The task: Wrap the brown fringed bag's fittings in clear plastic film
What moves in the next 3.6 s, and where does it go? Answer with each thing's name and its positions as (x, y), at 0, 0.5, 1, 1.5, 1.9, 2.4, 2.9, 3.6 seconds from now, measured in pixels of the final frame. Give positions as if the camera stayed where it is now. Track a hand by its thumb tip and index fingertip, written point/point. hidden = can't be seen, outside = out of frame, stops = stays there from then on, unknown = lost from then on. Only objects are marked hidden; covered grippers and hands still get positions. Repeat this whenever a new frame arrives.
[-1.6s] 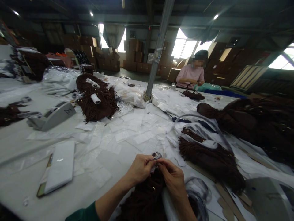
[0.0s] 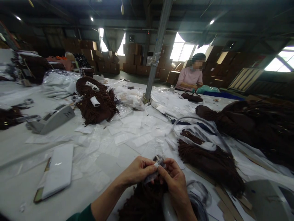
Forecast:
brown fringed bag: (146, 203) (147, 203) (146, 203) (144, 209) outside outside outside outside
strip of clear tape: hidden hidden hidden hidden hidden outside outside (161, 176)
left hand: (159, 167)/(161, 175) (158, 166)/(158, 175) (159, 167)/(160, 174) (158, 166)/(158, 173) (157, 170)/(156, 175) (157, 172)/(154, 178) (157, 173)/(155, 175) (159, 173)/(162, 176)
right hand: (159, 165)/(164, 162) (158, 163)/(163, 163) (159, 163)/(164, 164) (157, 162)/(162, 161) outside outside outside (161, 176)/(160, 181)

